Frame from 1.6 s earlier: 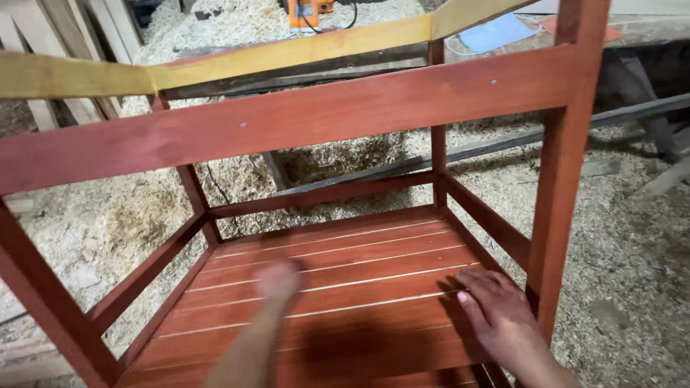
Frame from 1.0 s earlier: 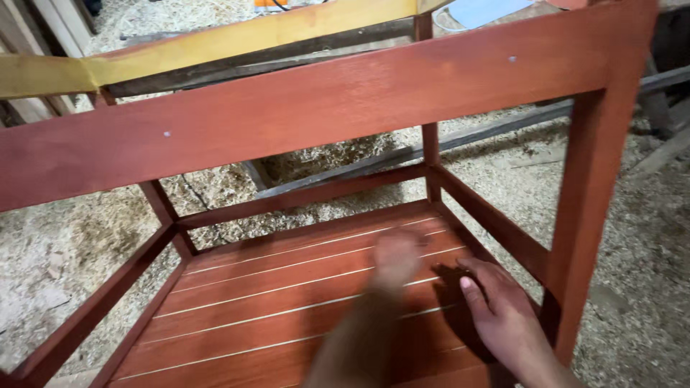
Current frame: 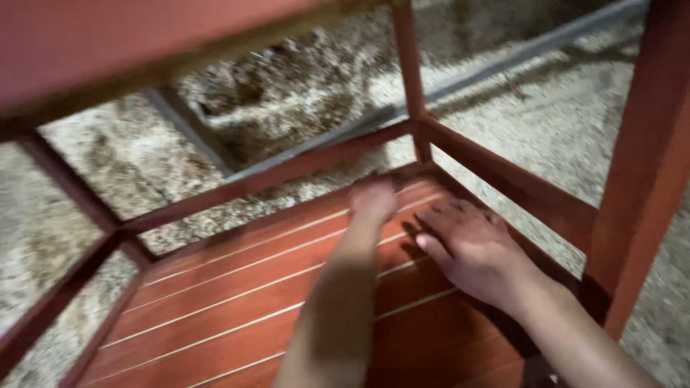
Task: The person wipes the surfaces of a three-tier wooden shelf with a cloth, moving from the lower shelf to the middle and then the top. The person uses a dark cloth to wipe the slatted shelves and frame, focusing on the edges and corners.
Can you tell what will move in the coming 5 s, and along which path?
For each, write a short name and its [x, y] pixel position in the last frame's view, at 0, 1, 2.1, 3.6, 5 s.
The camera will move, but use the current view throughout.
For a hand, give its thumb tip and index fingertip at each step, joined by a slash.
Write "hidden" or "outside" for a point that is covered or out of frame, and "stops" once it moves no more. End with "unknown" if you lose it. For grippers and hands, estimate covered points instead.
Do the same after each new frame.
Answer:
dark red-stained cloth: [374, 185] [169, 253] [315, 206] [356, 218] [415, 230]
left hand: [386, 195]/[383, 187] [184, 253]/[185, 255] [321, 213]/[321, 209] [369, 227]/[375, 215] [452, 228]/[451, 221]
right hand: [425, 241]/[422, 209] [395, 236]/[390, 208] [475, 273]/[456, 243] [500, 325]/[477, 284] [588, 325]/[542, 294]

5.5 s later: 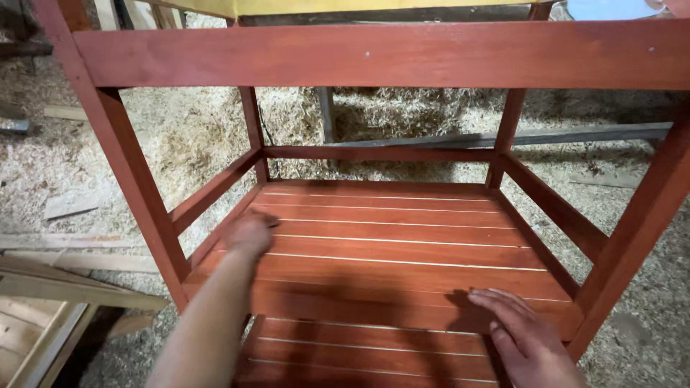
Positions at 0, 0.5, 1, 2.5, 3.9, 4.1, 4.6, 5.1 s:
dark red-stained cloth: [261, 222] [382, 231] [469, 252] [289, 233] [253, 233] [247, 254] [271, 70] [304, 19]
three-tier red wooden shelf: [377, 221] [377, 221] [377, 221] [377, 221] [377, 221] [377, 221] [377, 221] [371, 193]
left hand: [269, 223]/[275, 221] [401, 231]/[392, 236] [509, 257]/[498, 248] [302, 252]/[311, 240] [273, 264]/[283, 234] [268, 277]/[278, 249] [243, 73]/[264, 56] [302, 36]/[298, 9]
right hand: [496, 329]/[478, 296] [583, 345]/[561, 309] [618, 329]/[597, 296] [455, 326]/[442, 295] [363, 326]/[360, 294] [358, 324]/[358, 289] [410, 70]/[420, 61] [410, 64]/[428, 87]

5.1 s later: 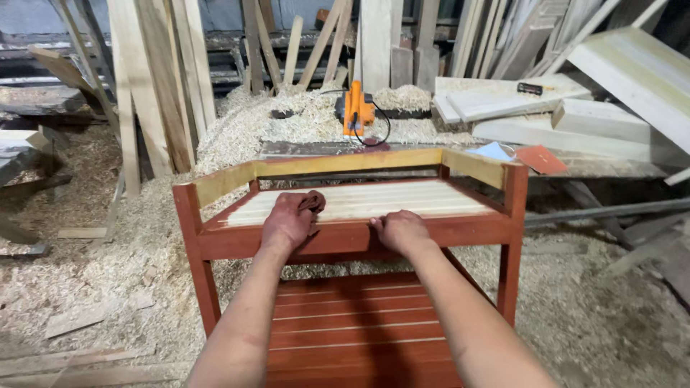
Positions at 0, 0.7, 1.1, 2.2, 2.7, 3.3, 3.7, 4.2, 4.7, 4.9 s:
dark red-stained cloth: [310, 204] [328, 278] [335, 339] outside outside [344, 376] [272, 354] [232, 334] [227, 316] [214, 302]
three-tier red wooden shelf: [356, 296] [358, 342] [367, 374] outside outside stops
left hand: [310, 214]/[306, 197] [327, 287]/[323, 272] [335, 359]/[329, 326] outside [361, 384]/[365, 380] [315, 350]/[318, 340] [242, 335]/[235, 323] outside/[193, 383] outside/[194, 375] outside/[198, 374]
right hand: [372, 220]/[385, 227] [388, 275]/[408, 274] [386, 341]/[409, 323] outside outside/[382, 355] [375, 334]/[353, 327] [276, 317]/[267, 303] [220, 290]/[221, 288] [203, 270]/[205, 268] [196, 262]/[199, 260]

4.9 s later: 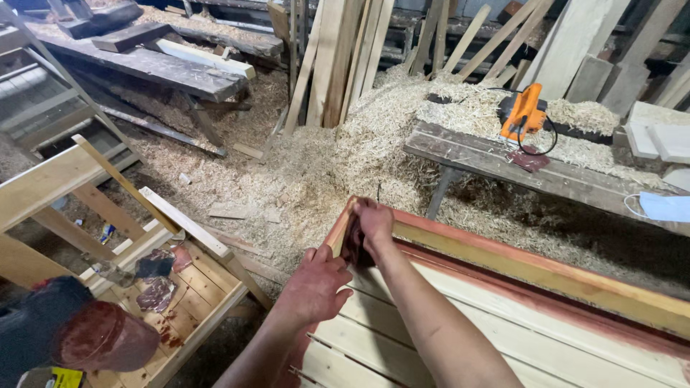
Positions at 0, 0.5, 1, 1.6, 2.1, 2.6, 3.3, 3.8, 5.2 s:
dark red-stained cloth: [357, 239] [393, 255] [355, 256] [370, 271] [355, 255] [356, 236] [354, 252] [335, 278] [293, 348]
left hand: [349, 297]/[346, 285] [348, 294]/[342, 283] [348, 293]/[340, 285] [348, 289]/[348, 272] [348, 291]/[339, 284] [349, 285]/[341, 280] [343, 284]/[336, 282] [332, 260]/[329, 254] [285, 294]/[285, 264]
right hand: [355, 202]/[356, 202] [383, 219]/[382, 216] [360, 213]/[357, 216] [389, 236]/[382, 233] [358, 224]/[360, 224] [358, 200]/[360, 195] [359, 219]/[359, 214] [338, 261]/[327, 272] [300, 327]/[305, 300]

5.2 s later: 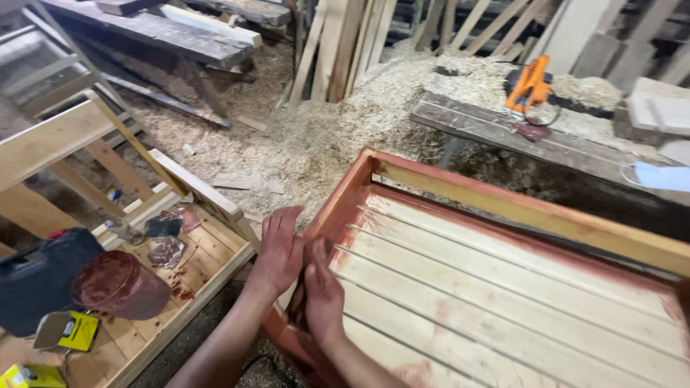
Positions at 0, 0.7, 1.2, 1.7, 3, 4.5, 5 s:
dark red-stained cloth: [305, 286] [311, 288] [313, 301] [307, 293] [304, 315] [325, 303] [311, 280]
left hand: [299, 236]/[299, 208] [291, 243]/[296, 225] [308, 238]/[309, 221] [305, 243]/[308, 223] [303, 240]/[303, 222] [298, 238]/[299, 225] [305, 241]/[305, 235]
right hand: [312, 266]/[317, 244] [323, 287]/[335, 264] [321, 278]/[324, 263] [308, 289]/[324, 265] [305, 298]/[305, 293] [352, 282]/[347, 269] [305, 284]/[308, 261]

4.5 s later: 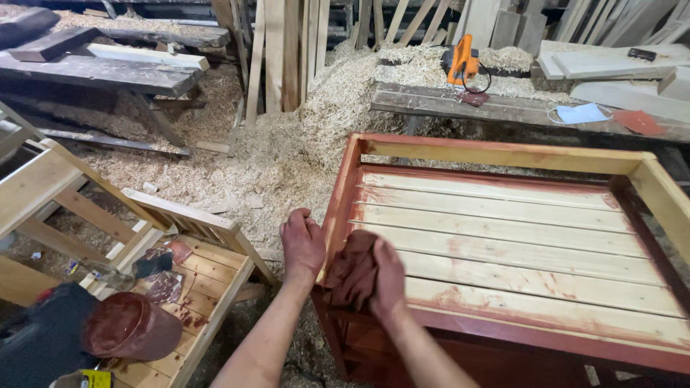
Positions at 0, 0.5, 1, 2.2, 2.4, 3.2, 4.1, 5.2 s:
dark red-stained cloth: [351, 269] [333, 255] [349, 190] [354, 199] [353, 189] [335, 191] [356, 268] [387, 205]
left hand: [311, 223]/[308, 212] [312, 230]/[309, 225] [318, 244]/[306, 227] [309, 243]/[295, 227] [307, 237]/[294, 224] [288, 224]/[284, 220] [299, 220]/[290, 216] [365, 190]/[362, 187]
right hand: [372, 244]/[361, 237] [329, 260]/[326, 240] [345, 178]/[342, 167] [350, 164]/[353, 168] [348, 149]/[349, 151] [334, 198]/[327, 187] [385, 234]/[368, 230] [477, 174]/[459, 188]

